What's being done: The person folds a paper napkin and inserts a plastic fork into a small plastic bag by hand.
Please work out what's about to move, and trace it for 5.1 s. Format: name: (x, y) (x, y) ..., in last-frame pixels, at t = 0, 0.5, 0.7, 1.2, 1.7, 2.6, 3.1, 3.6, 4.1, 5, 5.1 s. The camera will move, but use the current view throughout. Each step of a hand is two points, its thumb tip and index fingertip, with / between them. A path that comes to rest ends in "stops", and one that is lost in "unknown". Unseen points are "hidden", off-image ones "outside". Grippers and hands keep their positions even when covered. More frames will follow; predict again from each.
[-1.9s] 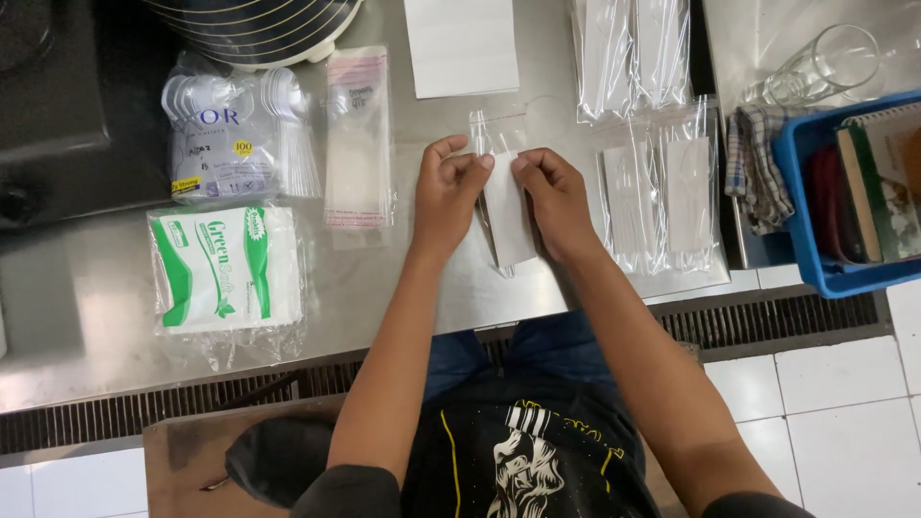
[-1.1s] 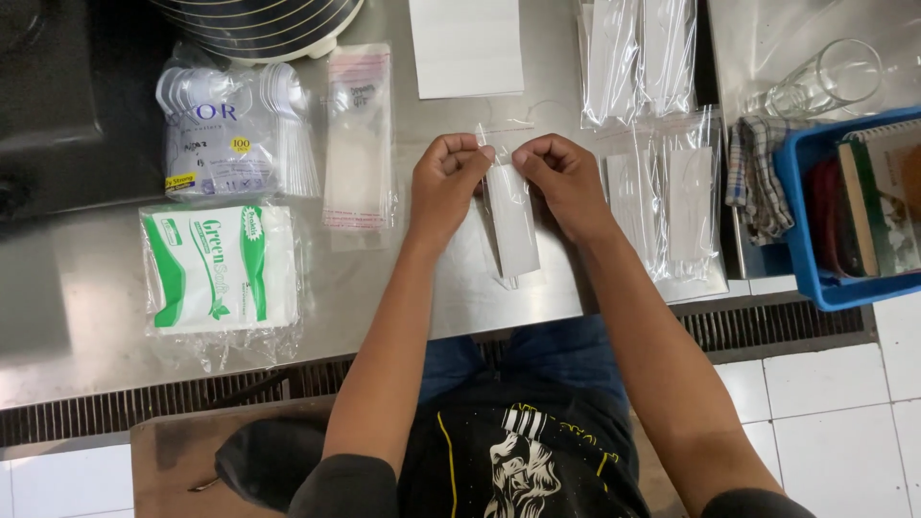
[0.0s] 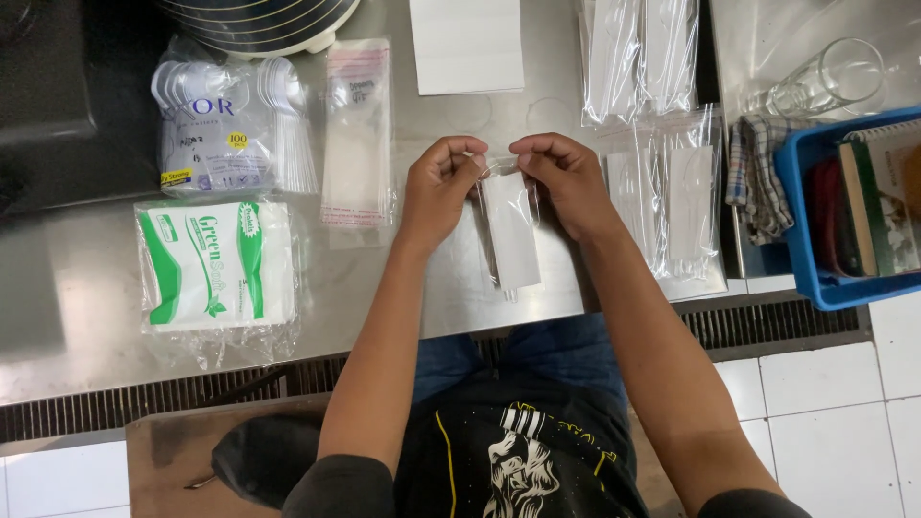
left hand: (481, 158)/(484, 148) (492, 150)/(491, 160) (492, 157)/(493, 161) (491, 154)/(491, 160) (487, 152)/(491, 158) (490, 156)/(494, 155) (490, 155)/(495, 154) (495, 158)/(500, 157) (474, 157)/(480, 155) (480, 161)/(455, 138) (471, 161)/(447, 139)
right hand: (521, 156)/(517, 147) (523, 156)/(515, 154) (536, 154)/(526, 127) (519, 149)/(517, 157) (527, 142)/(518, 151) (521, 154)/(518, 161) (531, 152)/(522, 162) (511, 163)/(512, 163) stops

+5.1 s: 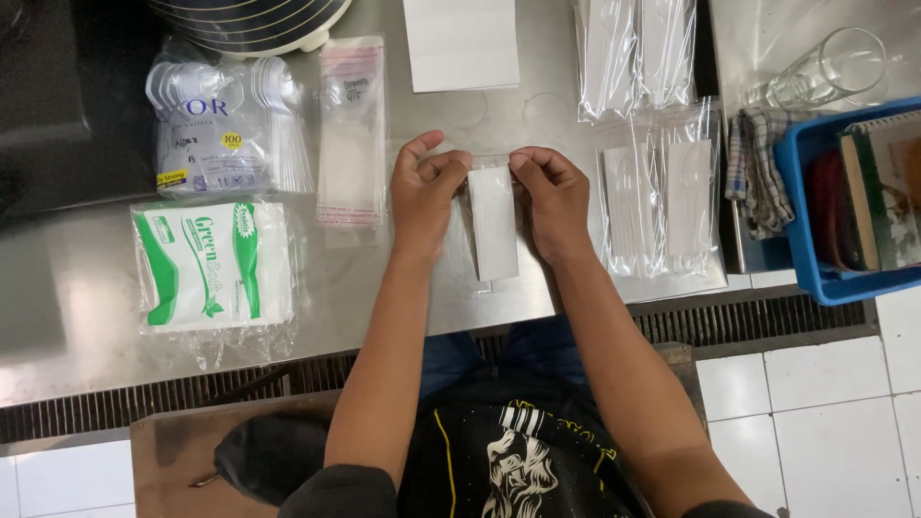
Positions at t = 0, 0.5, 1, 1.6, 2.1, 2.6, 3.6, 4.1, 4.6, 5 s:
clear plastic bag with folded napkin inside: (492, 222) (506, 233) (507, 236) (485, 234) (490, 239) (490, 236) (506, 223) (664, 168) (640, 175) (639, 179)
left hand: (467, 160)/(443, 138) (486, 171)/(462, 146) (488, 174)/(463, 150) (463, 173)/(434, 152) (495, 173)/(460, 139) (467, 177)/(436, 148) (451, 174)/(429, 151) (455, 184)/(444, 163) (591, 188)/(574, 154) (607, 171)/(588, 131)
right hand: (512, 157)/(511, 155) (501, 171)/(504, 159) (506, 173)/(519, 137) (508, 170)/(524, 140) (505, 174)/(519, 146) (508, 172)/(525, 139) (512, 236)/(529, 229) (649, 204)/(657, 185) (628, 212)/(646, 191) (605, 227)/(649, 194)

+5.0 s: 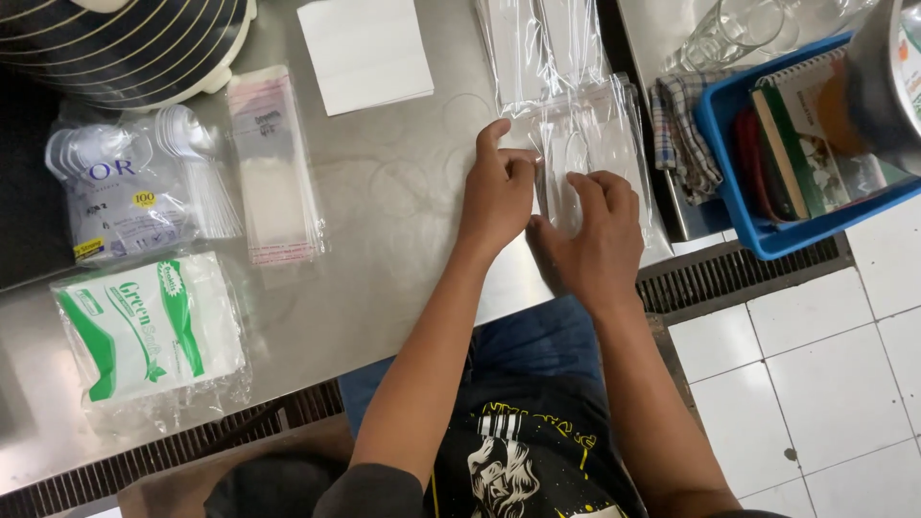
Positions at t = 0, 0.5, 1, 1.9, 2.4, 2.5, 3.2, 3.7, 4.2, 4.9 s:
clear plastic bag with folded napkin inside: (564, 164) (568, 160) (564, 161) (565, 168) (569, 189) stops
white paper napkin: (366, 52) (366, 52) (366, 52) (366, 52) (366, 52) (366, 52) (366, 46) (368, 44) (363, 43) (398, 173)
left hand: (524, 163)/(504, 125) (533, 149)/(526, 148) (529, 151)/(526, 151) (513, 158)/(502, 155) (378, 142)/(379, 118) (364, 127)/(365, 97) (383, 105)/(374, 74) (382, 91)/(364, 95) (328, 88)/(347, 102) (394, 222)/(396, 221)
right hand: (538, 218)/(572, 179) (554, 212)/(578, 178) (551, 211)/(579, 176) (540, 220)/(574, 185) (433, 238)/(434, 195) (412, 222)/(420, 171) (384, 174)/(400, 115) (381, 173)/(401, 117) (409, 149)/(420, 116) (458, 206)/(445, 197)

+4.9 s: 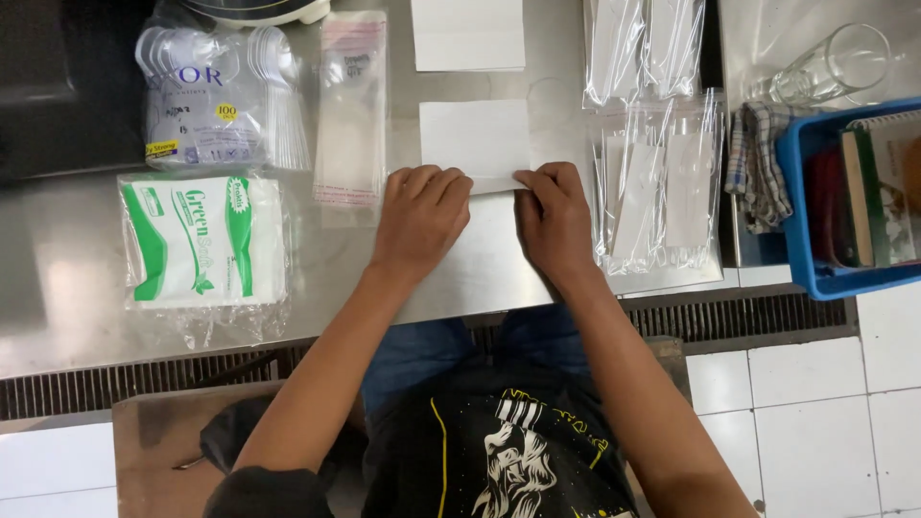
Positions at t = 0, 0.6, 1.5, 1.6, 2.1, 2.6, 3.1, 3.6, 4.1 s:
white paper napkin: (475, 142) (476, 176) (471, 170) stops
left hand: (460, 191)/(464, 189) (430, 219)/(438, 211) (428, 206)/(422, 209) (428, 204)/(421, 208) (425, 201)/(414, 182) (438, 195)/(425, 169) stops
right hand: (527, 187)/(517, 175) (537, 213)/(528, 200) (533, 196)/(541, 204) (532, 193)/(542, 205) (526, 189)/(540, 205) stops

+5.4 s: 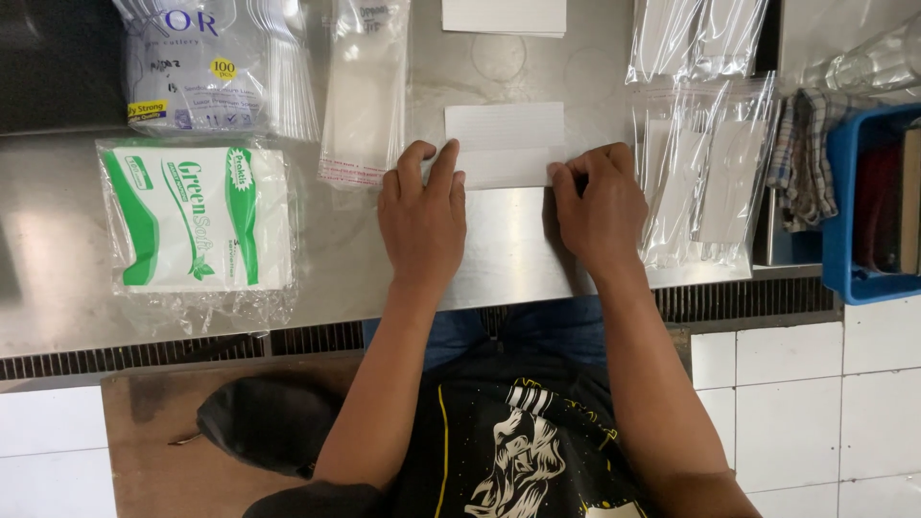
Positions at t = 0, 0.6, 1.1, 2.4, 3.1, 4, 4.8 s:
left hand: (457, 175)/(452, 149) (456, 179)/(459, 155) (457, 180)/(463, 162) (549, 234)/(541, 186) (496, 236)/(487, 184) (485, 237)/(482, 196) (471, 231)/(448, 187)
right hand: (558, 167)/(570, 182) (556, 174)/(557, 164) stops

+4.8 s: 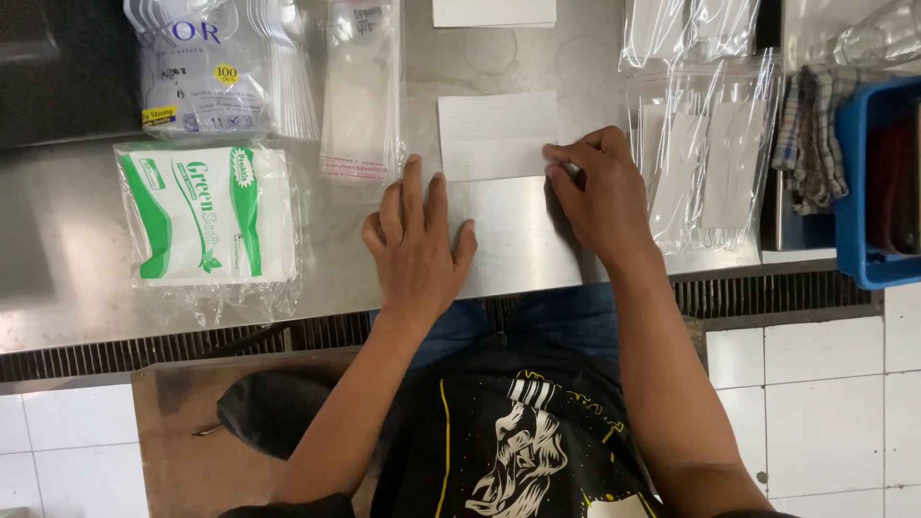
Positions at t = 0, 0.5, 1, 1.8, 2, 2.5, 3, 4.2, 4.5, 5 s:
left hand: (467, 220)/(443, 178) (475, 201)/(477, 167) (476, 204)/(476, 163) (478, 205)/(470, 161) (478, 204)/(470, 161) (475, 170)/(483, 155) (476, 169)/(482, 158) (473, 170)/(480, 158) (469, 165)/(476, 153) (484, 201)/(469, 183)
right hand: (555, 170)/(550, 152) (558, 171)/(552, 153) (488, 209)/(488, 174) (554, 174)/(554, 162) (556, 167)/(559, 171) (562, 165)/(560, 160) (500, 174)/(502, 183) (523, 154)/(528, 167) (552, 180)/(553, 173) (516, 165)/(524, 190)

